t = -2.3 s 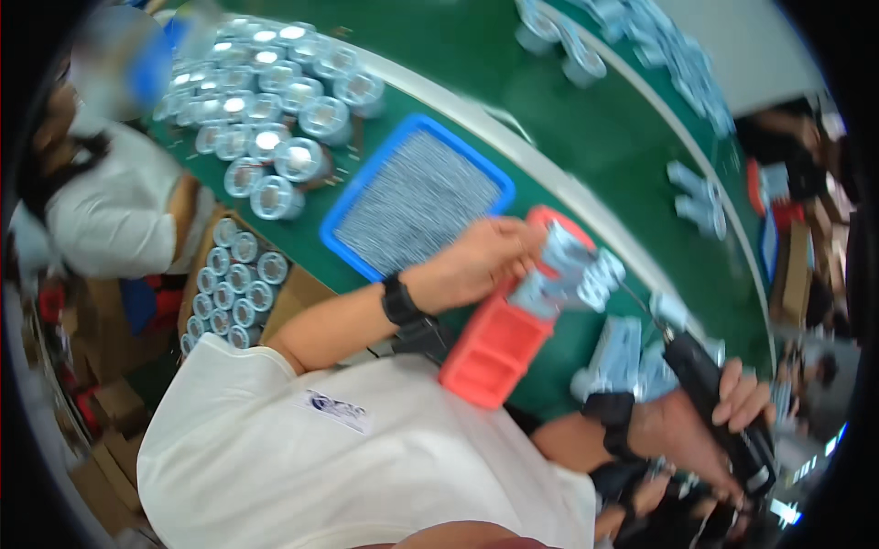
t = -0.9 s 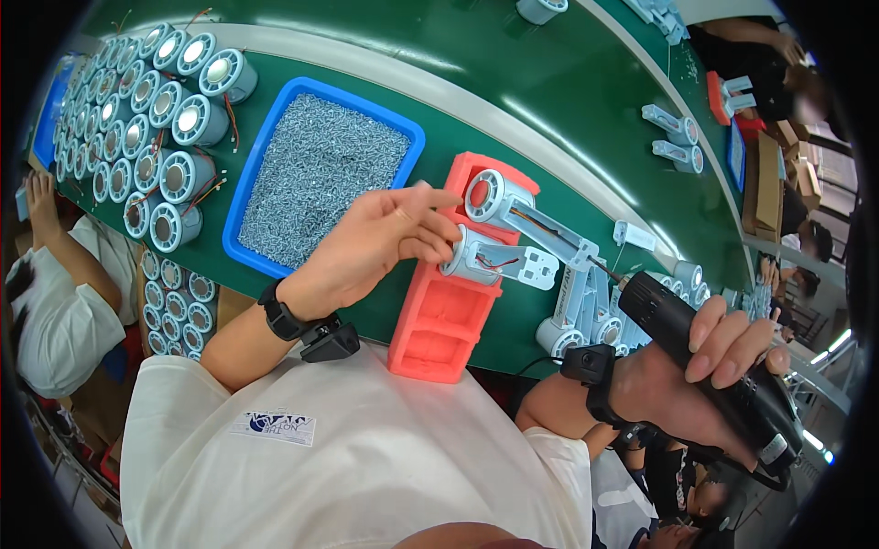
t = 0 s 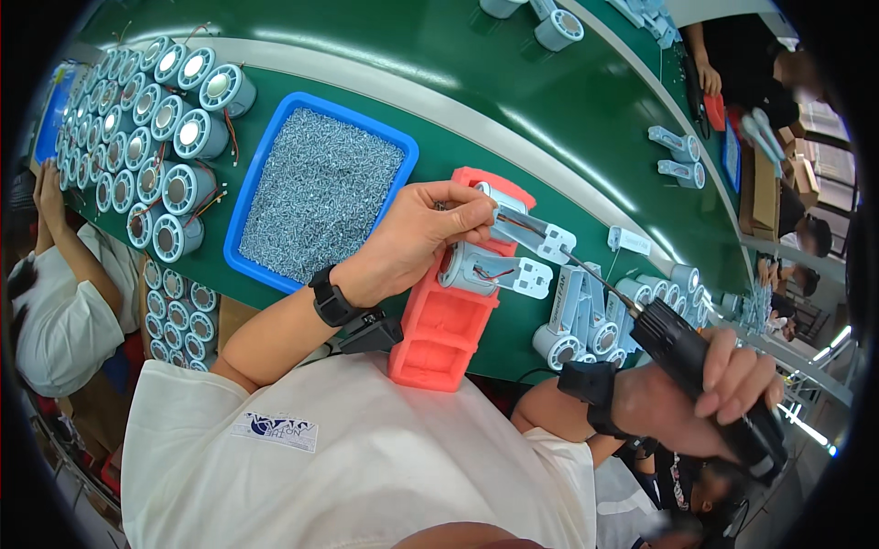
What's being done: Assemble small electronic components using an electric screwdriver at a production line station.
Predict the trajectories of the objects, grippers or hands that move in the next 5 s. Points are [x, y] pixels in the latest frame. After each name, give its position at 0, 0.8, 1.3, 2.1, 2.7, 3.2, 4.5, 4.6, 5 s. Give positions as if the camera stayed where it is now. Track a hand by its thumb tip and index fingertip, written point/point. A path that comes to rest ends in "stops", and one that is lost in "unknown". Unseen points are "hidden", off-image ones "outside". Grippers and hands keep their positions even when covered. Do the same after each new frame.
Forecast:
black electric screwdriver: [707, 384] [703, 351] [697, 340] [704, 348] [704, 352] [698, 346] [646, 444] [641, 438] [645, 471]
light blue handheld fan body: [492, 272] [492, 272] [492, 272] [492, 272] [492, 272] [492, 272] [500, 291] [497, 290] [493, 286]
left hand: [484, 203]/[491, 206] [406, 204]/[431, 227] [473, 188]/[477, 204] [478, 200]/[493, 213] [399, 230]/[425, 246] [411, 246]/[434, 261] [454, 269]/[465, 275] [458, 274]/[468, 279] [401, 282]/[431, 277]
right hand: [772, 427]/[763, 386] [780, 428]/[768, 344] [782, 417]/[748, 340] [771, 386]/[765, 347] [789, 409]/[773, 334] [790, 377]/[754, 343] [706, 480]/[699, 453] [699, 479]/[693, 451] [703, 510]/[702, 480]

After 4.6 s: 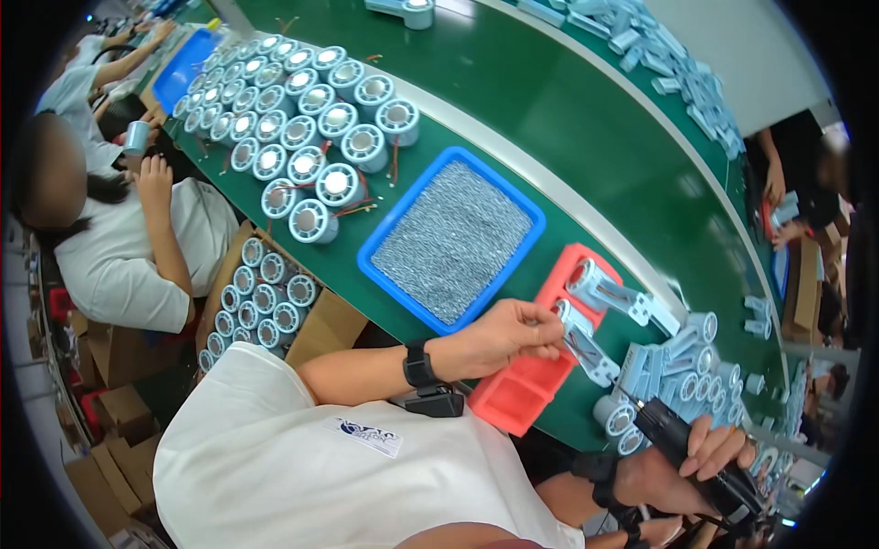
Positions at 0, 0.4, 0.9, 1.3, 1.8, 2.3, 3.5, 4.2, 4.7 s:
black electric screwdriver: [694, 460] [692, 484] [678, 462] [680, 468] [691, 470] [688, 471] [719, 544] [686, 465] [680, 475]
light blue handheld fan body: [584, 343] [580, 341] [580, 341] [590, 348] [585, 346] [582, 344] [568, 329] [576, 341] [579, 343]
left hand: [558, 323]/[562, 330] [518, 316]/[534, 323] [542, 319]/[547, 332] [562, 317]/[568, 321] [565, 332]/[571, 334] [553, 324]/[560, 334] [530, 295]/[534, 307] [551, 311]/[554, 326] [552, 309]/[558, 330]
right hand: [741, 494]/[737, 465] [745, 518]/[746, 486] [706, 504]/[717, 482] [721, 504]/[715, 487] [737, 503]/[734, 484] [741, 506]/[739, 485] outside/[725, 510] [722, 526]/[737, 477] [734, 517]/[734, 483]

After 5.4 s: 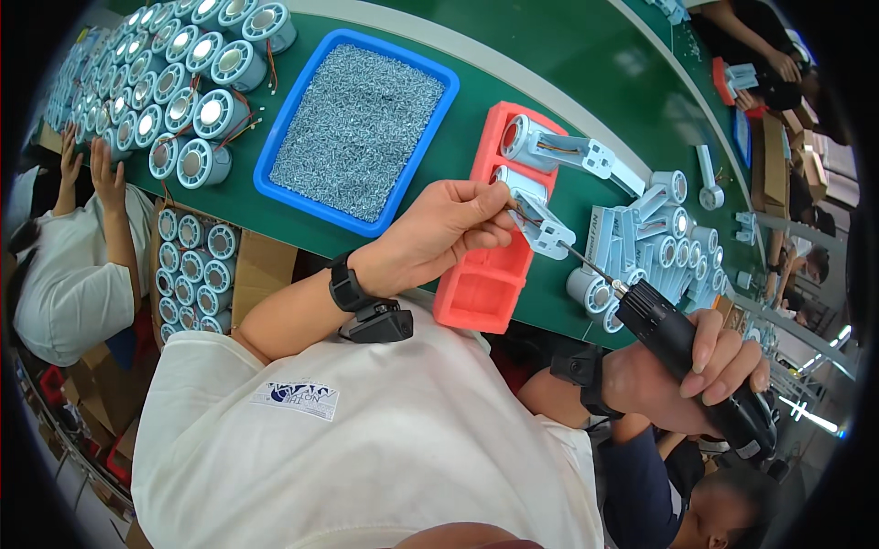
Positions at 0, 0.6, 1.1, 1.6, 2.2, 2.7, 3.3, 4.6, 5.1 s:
black electric screwdriver: [694, 368] [695, 379] [693, 371] [736, 335] [720, 294] stops
light blue handheld fan body: [554, 147] [554, 147] [554, 147] [554, 147] [574, 169] [694, 336] hidden hidden hidden
light blue handheld fan body: [533, 213] [546, 220] [549, 222] [546, 197] [556, 222] [678, 321] hidden hidden hidden
light blue handheld fan body: hidden hidden hidden outside outside outside outside outside [557, 92]
light blue handheld fan body: hidden hidden hidden outside outside outside outside outside [643, 242]
left hand: [499, 185]/[516, 206] [513, 237]/[516, 204] [516, 226]/[538, 191] [398, 147]/[386, 131] [484, 293]/[490, 270] [411, 153]/[431, 105] outside outside [569, 117]/[566, 89]
right hand: [755, 412]/[752, 385] [748, 450]/[743, 387] [753, 409]/[734, 377] [782, 389]/[775, 324] [648, 260]/[684, 226] [676, 356]/[674, 360] [603, 438]/[589, 394] [620, 170]/[592, 140] [611, 230]/[611, 187]

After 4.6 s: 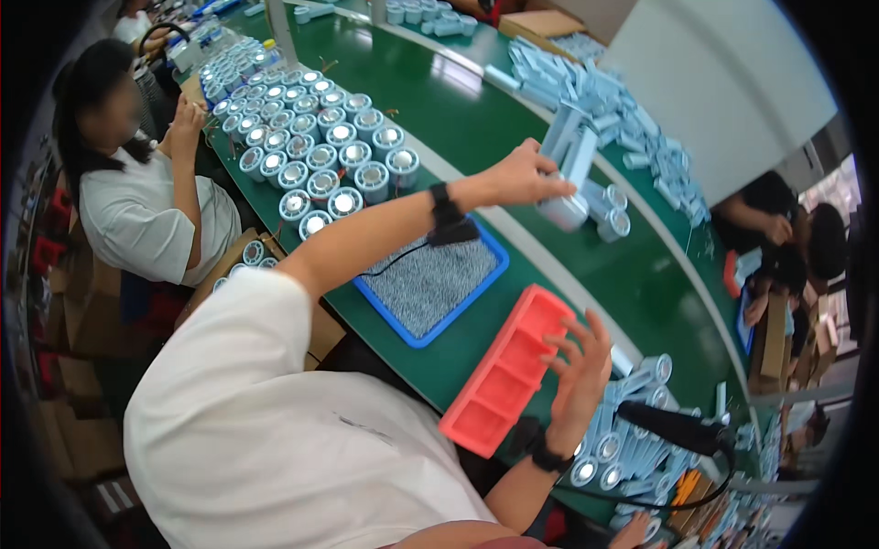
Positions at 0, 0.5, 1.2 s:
light blue handheld fan body: [556, 144] [573, 282] [569, 305]
light blue handheld fan body: [571, 181] [599, 378] [542, 345]
left hand: [566, 196]/[551, 184] [569, 297]/[575, 278] [548, 315]/[573, 295]
right hand: [598, 336]/[585, 316] [584, 380]/[592, 353] [531, 356]/[548, 334]

